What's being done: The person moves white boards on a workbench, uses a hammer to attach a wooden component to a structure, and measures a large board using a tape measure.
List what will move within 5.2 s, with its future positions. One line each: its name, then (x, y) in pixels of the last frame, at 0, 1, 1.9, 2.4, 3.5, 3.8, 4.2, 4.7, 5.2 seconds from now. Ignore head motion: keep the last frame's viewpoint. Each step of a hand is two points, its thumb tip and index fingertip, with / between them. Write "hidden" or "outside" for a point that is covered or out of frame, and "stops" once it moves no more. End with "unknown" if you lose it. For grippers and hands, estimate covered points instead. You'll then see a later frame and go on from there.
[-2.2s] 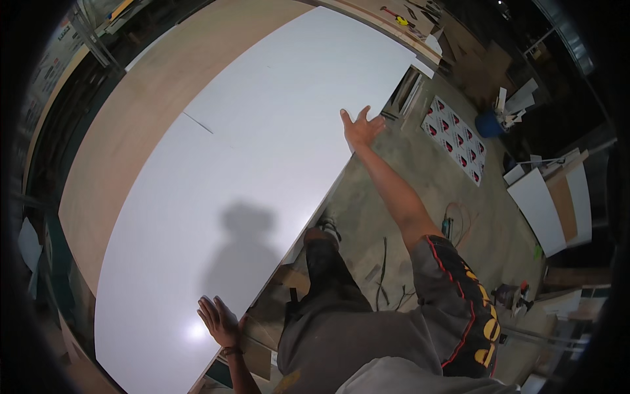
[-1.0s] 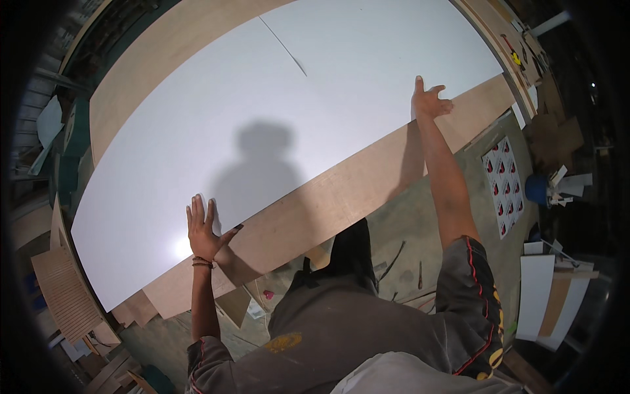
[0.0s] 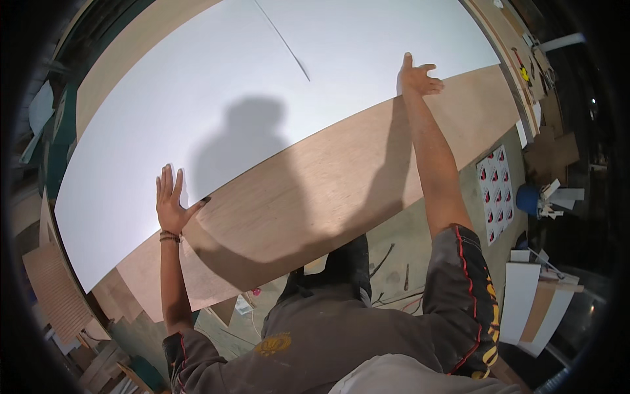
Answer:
white laminated panel: (374, 44) hidden (390, 16) (393, 5) (408, 7) (472, 115) (517, 196) (511, 211) (514, 271)
large white laminated board: (177, 128) (194, 120) (206, 117) (196, 111) (192, 187) stops
left hand: (202, 201)/(179, 170) (215, 201)/(190, 168) (224, 197)/(199, 172) (224, 193)/(197, 167) (222, 198)/(195, 175) (333, 267)/(365, 199) (464, 302)/(459, 279) (453, 308)/(457, 289) (463, 251)/(470, 242)

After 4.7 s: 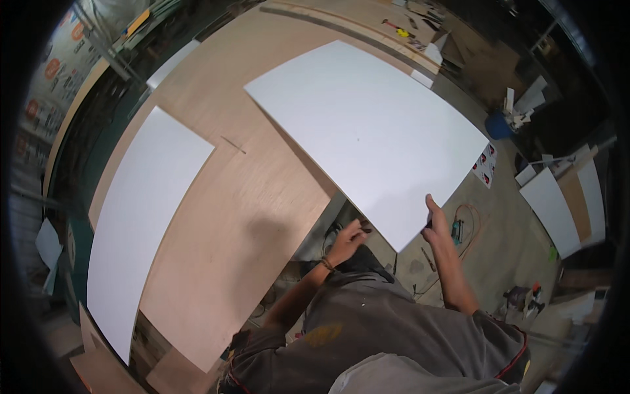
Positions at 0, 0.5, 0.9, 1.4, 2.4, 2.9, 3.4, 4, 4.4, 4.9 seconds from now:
white laminated panel: (366, 133) (418, 179) (475, 168) (501, 158) (469, 149) (458, 155) (451, 152) stops
left hand: (363, 233)/(363, 219) (331, 182)/(349, 177) (405, 176)/(418, 176) (453, 153)/(466, 165) (432, 149)/(434, 155) (439, 159)/(437, 168) (457, 195)/(452, 200) (437, 226)/(436, 229) (402, 274)/(404, 267) (321, 353)/(323, 345)
right hand: (428, 193)/(417, 192) (503, 241)/(494, 246) (550, 226)/(543, 240) (558, 227)/(552, 244) (504, 164)/(501, 172) (490, 178)/(488, 184) (479, 190)/(479, 189) (458, 183)/(458, 182) (430, 185)/(432, 185) (319, 250)/(322, 248)

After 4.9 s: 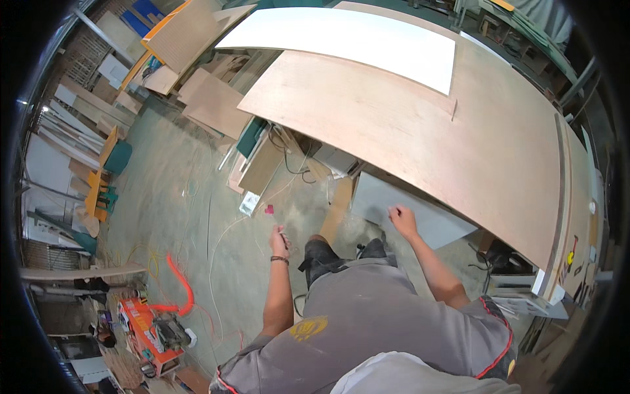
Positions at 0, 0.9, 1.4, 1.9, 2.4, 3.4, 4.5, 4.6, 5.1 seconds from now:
large white laminated board: (349, 39) (334, 40) (346, 50) (333, 47) (320, 59) (291, 112) (346, 171) (361, 182) (408, 202)
left hand: (274, 224)/(283, 227) (264, 44)/(274, 52) (277, 48)/(284, 54) (257, 55)/(263, 59) (236, 74)/(243, 77) (194, 121)/(205, 123) (232, 154)/(245, 161) (245, 161)/(256, 168) (282, 188)/(297, 195)
right hand: (391, 209)/(392, 214) (321, 106)/(329, 111) (326, 112)/(332, 117) (342, 89)/(343, 101) (345, 85)/(347, 95) (299, 167)/(301, 173) (384, 278)/(381, 281) (398, 287)/(393, 287) (420, 266)/(408, 261)

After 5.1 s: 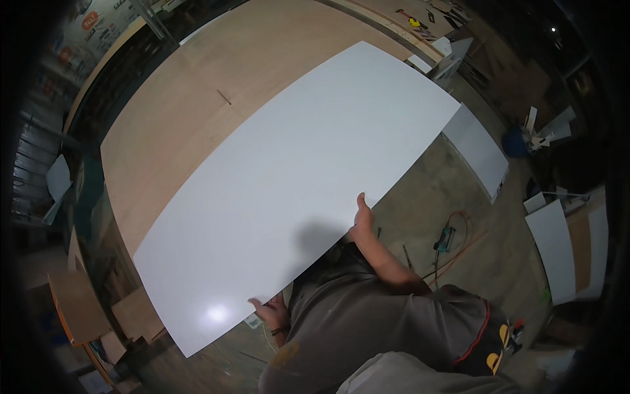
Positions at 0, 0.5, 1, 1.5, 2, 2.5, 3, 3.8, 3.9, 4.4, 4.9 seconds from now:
large white laminated board: (293, 187) (288, 184) (291, 173) (297, 166) (297, 160) (296, 157) (273, 167) (256, 159) (261, 153) (275, 136) (280, 128)
left hand: (245, 300)/(256, 288) (219, 329)/(231, 318) (230, 306)/(241, 284) (231, 306)/(244, 295) (227, 303)/(240, 294) (226, 301)/(239, 289) (229, 301)/(247, 295) (222, 291)/(244, 295) (221, 280)/(244, 287) (213, 276)/(227, 290) (257, 256)/(228, 244)
right hand: (359, 194)/(351, 202) (366, 182)/(354, 185) (378, 162)/(371, 167) (377, 162)/(375, 173) (373, 157)/(376, 174) (374, 154)/(376, 168) (372, 153)/(366, 164) (354, 136)/(350, 149) (357, 135)/(353, 148) (343, 129)/(357, 141) (343, 125)/(377, 116)

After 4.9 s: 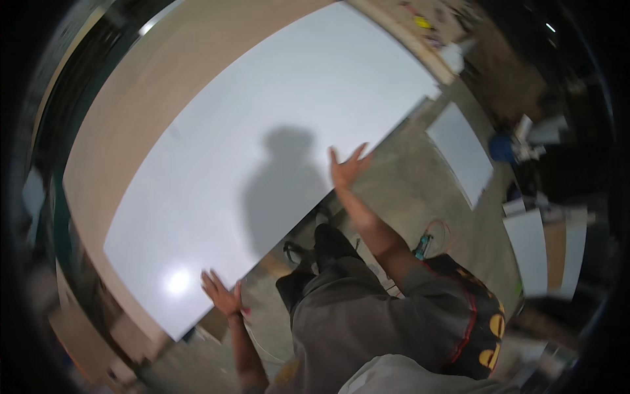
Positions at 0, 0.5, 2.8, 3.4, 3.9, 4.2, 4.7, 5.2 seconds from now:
large white laminated board: (261, 153) (234, 173) (171, 234) (175, 236) (182, 242) (189, 251) (199, 271) (183, 259)
white laminated panel: hidden hidden (301, 114) (303, 118) (303, 118) (304, 117) (304, 145) (279, 129)
left hand: (240, 281)/(212, 271) (238, 275)/(215, 256) (232, 272)/(209, 257) (231, 268)/(207, 254) (230, 272)/(209, 262) (238, 286)/(212, 282) (250, 296)/(222, 291) (237, 286)/(204, 276)
right hand: (330, 149)/(369, 144) (345, 139)/(383, 139) (338, 127)/(372, 128) (338, 119)/(371, 121) unknown

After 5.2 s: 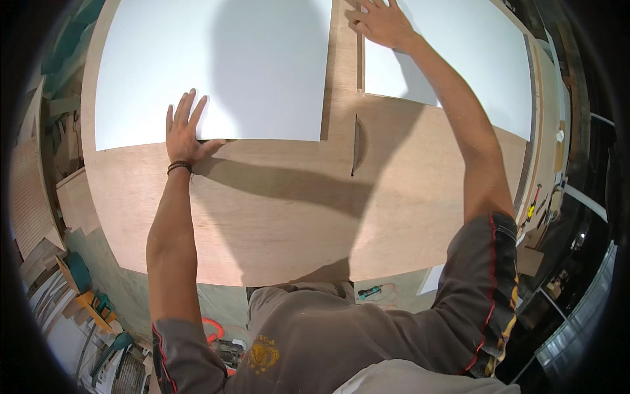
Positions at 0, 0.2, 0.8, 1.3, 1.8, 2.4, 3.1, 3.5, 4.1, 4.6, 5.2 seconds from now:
white laminated panel: (448, 57) (461, 63) (487, 184) (417, 285) (429, 261) (413, 243) (412, 239) (418, 259) (404, 313) (396, 355) (404, 334)
left hand: (226, 143)/(206, 96) (228, 145)/(208, 97) (228, 145)/(204, 111) (331, 310)/(354, 290) (353, 316)/(355, 311) (166, 282)/(182, 268) (141, 257)/(145, 241) (171, 269)/(188, 265) (340, 313)/(341, 300) (368, 320)/(363, 318) (402, 295)/(390, 302)
right hand: (357, 25)/(350, 14) (366, 28)/(362, 21) (438, 308)/(447, 296) (382, 340)/(389, 339) (385, 317)/(377, 304) (382, 310)/(375, 298) (373, 301)/(366, 289) (377, 309)/(367, 299) (384, 356)/(374, 351) outside (385, 389)/(373, 390)

